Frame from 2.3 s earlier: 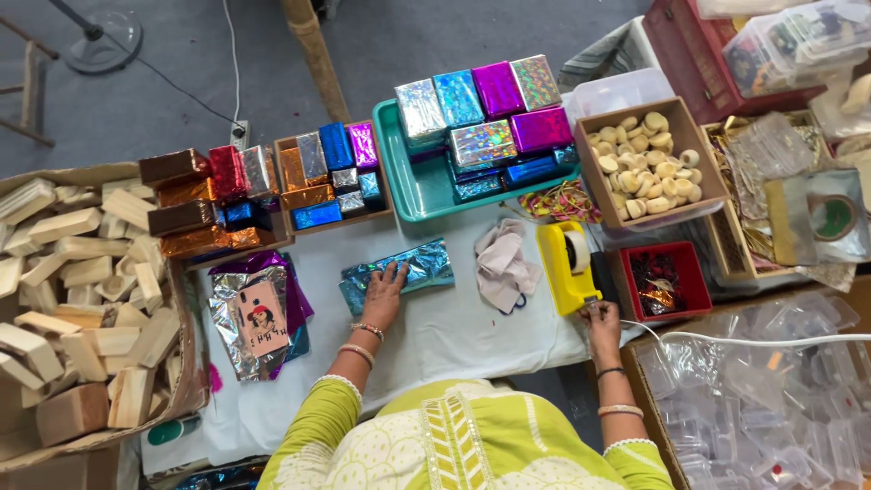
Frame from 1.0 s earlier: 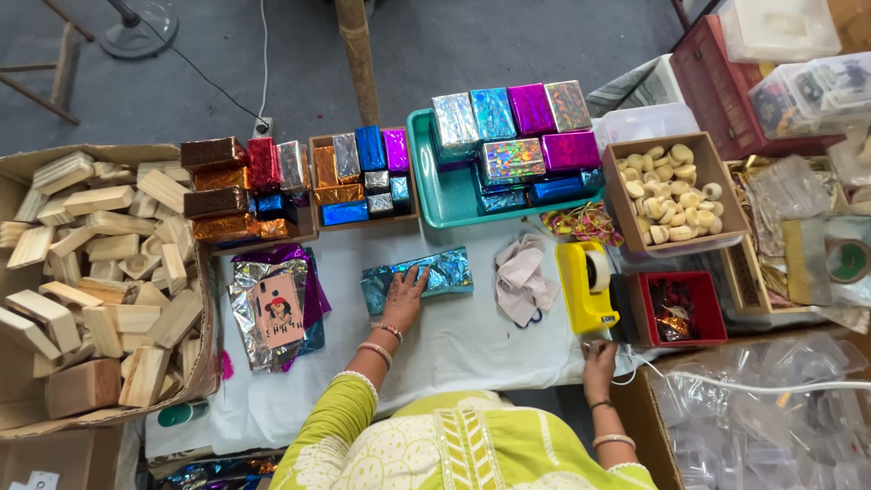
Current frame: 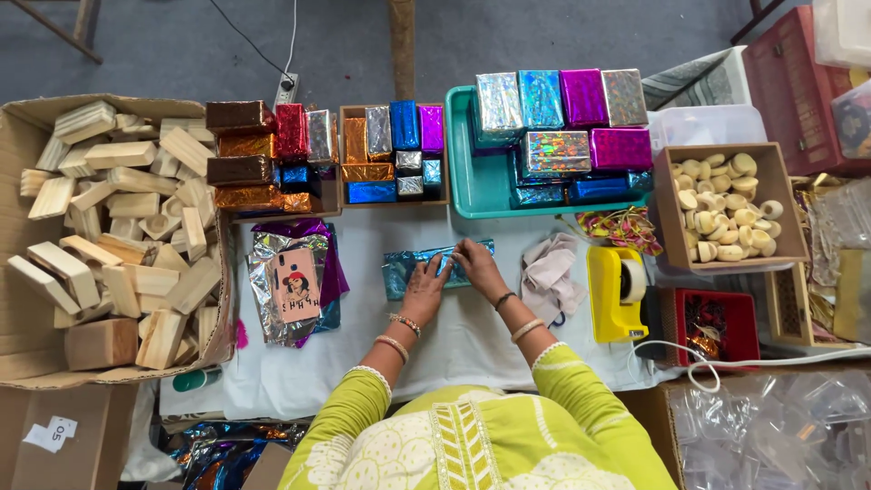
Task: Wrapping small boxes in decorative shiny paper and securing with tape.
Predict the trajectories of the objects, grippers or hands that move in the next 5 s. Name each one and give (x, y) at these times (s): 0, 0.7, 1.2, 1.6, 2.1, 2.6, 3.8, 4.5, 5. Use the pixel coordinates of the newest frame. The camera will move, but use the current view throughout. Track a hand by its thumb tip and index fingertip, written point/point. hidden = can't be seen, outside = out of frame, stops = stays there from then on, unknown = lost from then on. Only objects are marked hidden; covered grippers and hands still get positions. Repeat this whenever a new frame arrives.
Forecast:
left hand: (433, 284)/(452, 259) (433, 285)/(450, 260) (434, 283)/(447, 258) (435, 283)/(446, 257) (434, 273)/(440, 257) (433, 274)/(435, 250) stops
right hand: (453, 253)/(459, 251) (448, 252)/(452, 247) (452, 252)/(459, 239) (483, 238)/(485, 236) (493, 283)/(491, 275) (451, 259)/(452, 248) (459, 260)/(461, 254) (458, 262)/(459, 258) (450, 274)/(450, 269)

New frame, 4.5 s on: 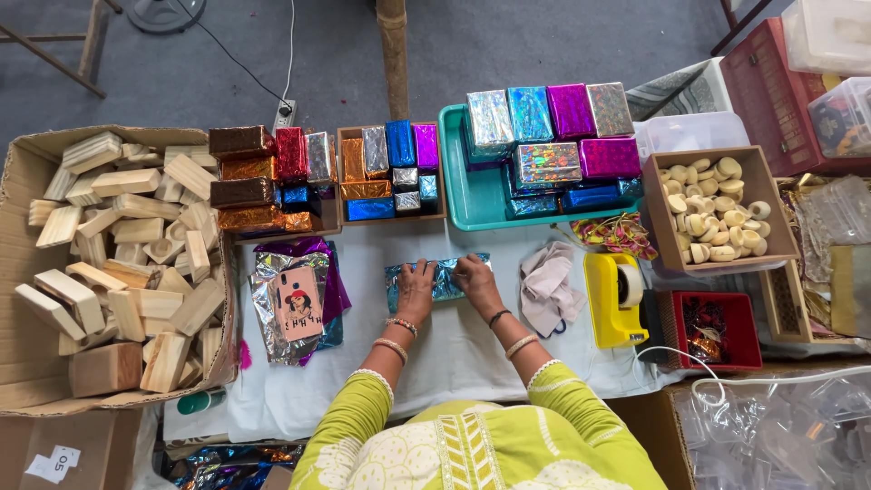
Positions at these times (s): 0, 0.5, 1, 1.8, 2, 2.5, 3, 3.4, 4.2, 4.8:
left hand: (431, 284)/(435, 261) (425, 286)/(434, 261) (438, 304)/(441, 280) (434, 275)/(428, 271) (429, 275)/(425, 270) (388, 275)/(394, 268) (444, 292)/(444, 269) (447, 294)/(446, 268) (445, 312)/(448, 308) (440, 317)/(442, 312)
right hand: (458, 274)/(458, 270) (451, 286)/(450, 281) (460, 305)/(458, 297) (454, 265)/(456, 260) (452, 267)/(457, 260) (450, 267)/(457, 262) (452, 269)/(465, 262) (469, 266)/(473, 259) (479, 278)/(470, 271) (464, 305)/(449, 288)

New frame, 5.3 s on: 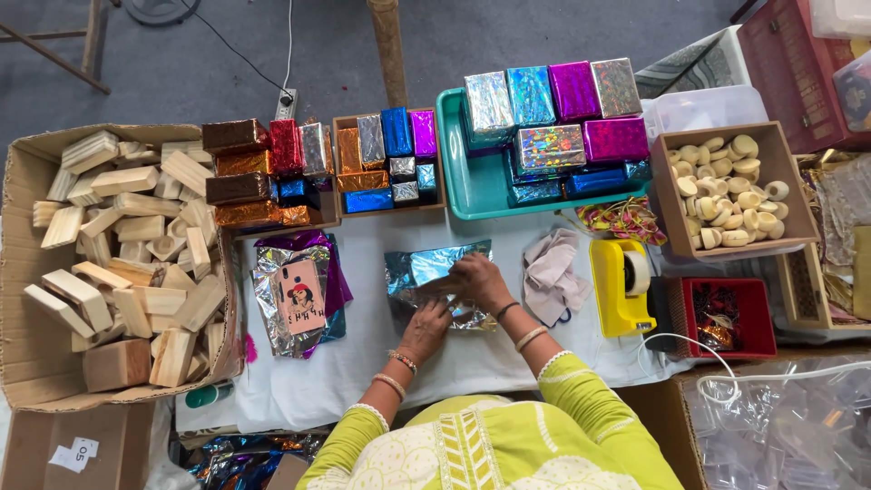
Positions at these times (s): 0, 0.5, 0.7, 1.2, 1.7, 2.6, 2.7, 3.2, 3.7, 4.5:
shiny blue foil wrapping sheet: (438, 279) (445, 302) (443, 295) (449, 301) (445, 304) (442, 299) (442, 299) (441, 296) (439, 299) (442, 283)
left hand: (447, 320)/(453, 309) (424, 278)/(429, 264) (412, 264)/(417, 229) (439, 302)/(417, 272) (436, 290)/(416, 257) (440, 297)/(417, 258) (437, 298)/(418, 259) (437, 297)/(416, 258) (439, 295)/(416, 260) (417, 298)/(411, 276)
right hand: (454, 285)/(454, 275) (460, 262)/(457, 258) (454, 293)/(454, 271) (456, 288)/(455, 250) (466, 247)/(462, 272) (448, 252)/(443, 229) (451, 247)/(444, 230) (452, 223)/(443, 209) (445, 244)/(444, 245) (456, 295)/(452, 290)

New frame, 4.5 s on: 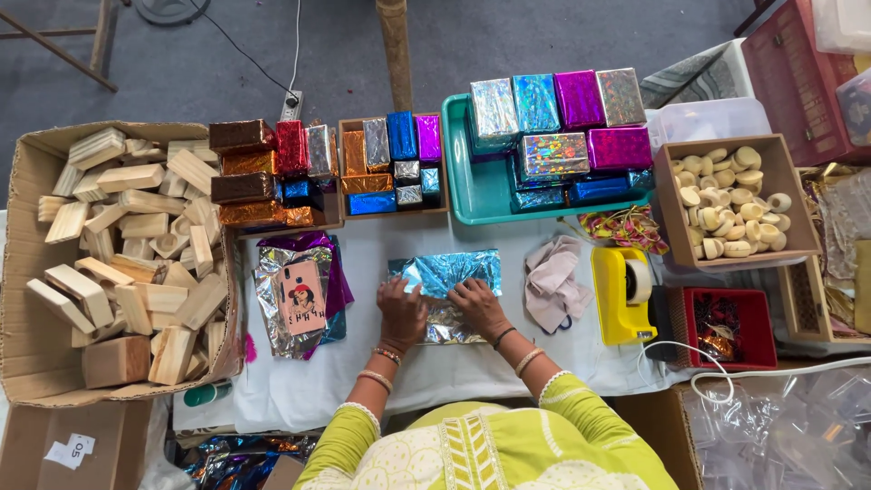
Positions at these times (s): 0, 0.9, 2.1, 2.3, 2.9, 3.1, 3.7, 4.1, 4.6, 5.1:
shiny blue foil wrapping sheet: (444, 289) (444, 288) (443, 283) (444, 281) (444, 262) stops
left hand: (419, 303)/(413, 282) (433, 306)/(433, 295) (437, 305)/(450, 288) (436, 298)/(452, 283) (441, 294)/(450, 274) (444, 292)/(448, 279) (440, 308)/(449, 277) (437, 295)/(436, 291) (432, 266)/(430, 265) (429, 262)/(426, 255)
right hand: (458, 302)/(454, 296) (458, 301)/(454, 296) (466, 327)/(459, 310) (463, 345)/(455, 322) (464, 302)/(458, 297) (461, 270)/(463, 267) (460, 305)/(450, 272) (465, 306)/(451, 278) (456, 272)/(462, 268) (458, 263)/(461, 257)

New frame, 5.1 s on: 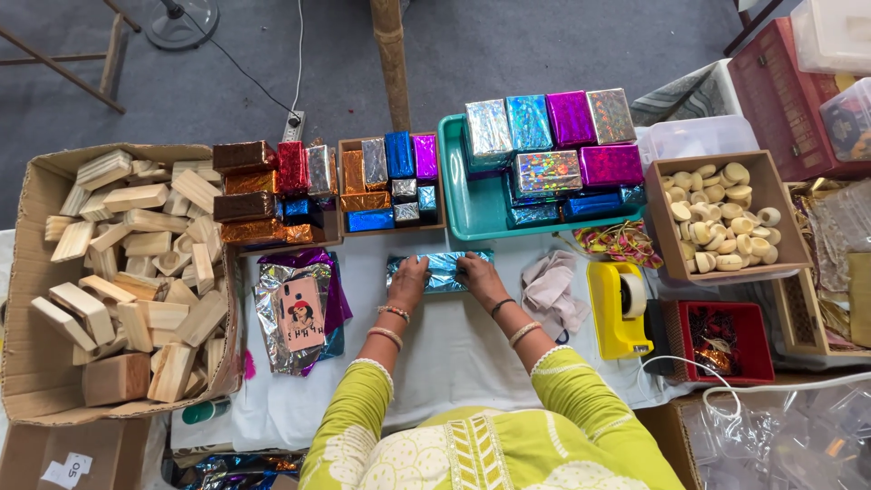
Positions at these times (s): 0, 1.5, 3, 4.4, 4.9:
left hand: (429, 274)/(426, 267) (446, 304)/(449, 278) (394, 286)/(387, 284) (441, 297)/(444, 286) (445, 303)/(445, 276)
right hand: (457, 275)/(460, 269) (486, 274)/(489, 269) (450, 284)/(445, 263) stops

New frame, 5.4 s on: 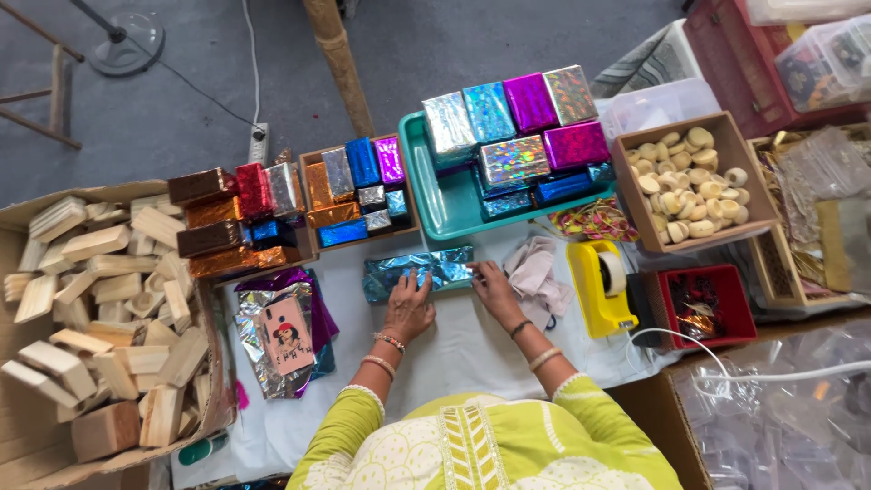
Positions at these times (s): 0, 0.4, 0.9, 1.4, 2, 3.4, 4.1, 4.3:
left hand: (429, 306)/(428, 273) (430, 300)/(428, 269) (416, 281)/(423, 259) (418, 293)/(417, 289) (418, 286)/(414, 286) (417, 274)/(408, 269) (414, 276)/(407, 268) (405, 285)/(399, 269)
right hand: (472, 280)/(466, 266) (605, 311)/(608, 304) (529, 298)/(529, 284) (451, 263)/(440, 252) (432, 300)/(427, 294) (437, 269)/(443, 263) (424, 290)/(418, 271) (424, 291)/(418, 271)

